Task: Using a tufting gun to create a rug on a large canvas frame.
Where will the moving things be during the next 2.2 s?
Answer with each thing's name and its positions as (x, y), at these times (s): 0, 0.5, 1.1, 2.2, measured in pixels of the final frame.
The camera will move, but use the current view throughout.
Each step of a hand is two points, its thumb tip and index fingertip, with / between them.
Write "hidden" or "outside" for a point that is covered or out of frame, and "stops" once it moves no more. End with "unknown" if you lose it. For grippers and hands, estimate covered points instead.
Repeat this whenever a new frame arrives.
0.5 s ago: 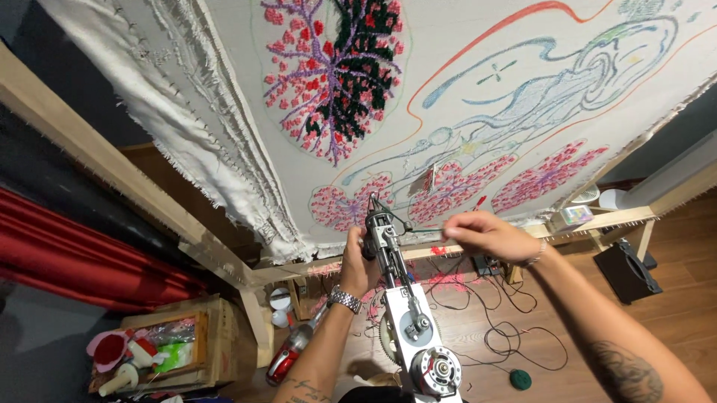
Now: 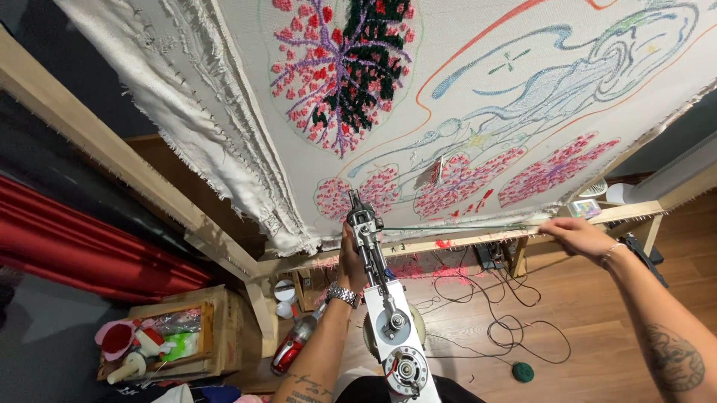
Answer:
dark green yarn strand: (482, 228) (505, 237) (508, 242) (402, 228)
left hand: (351, 227)/(371, 223) (369, 237)/(365, 228) (365, 246)/(360, 234) (382, 235)/(390, 229)
right hand: (542, 227)/(536, 235) (584, 240)/(580, 248) (592, 242)/(592, 251) (408, 232)/(405, 216)

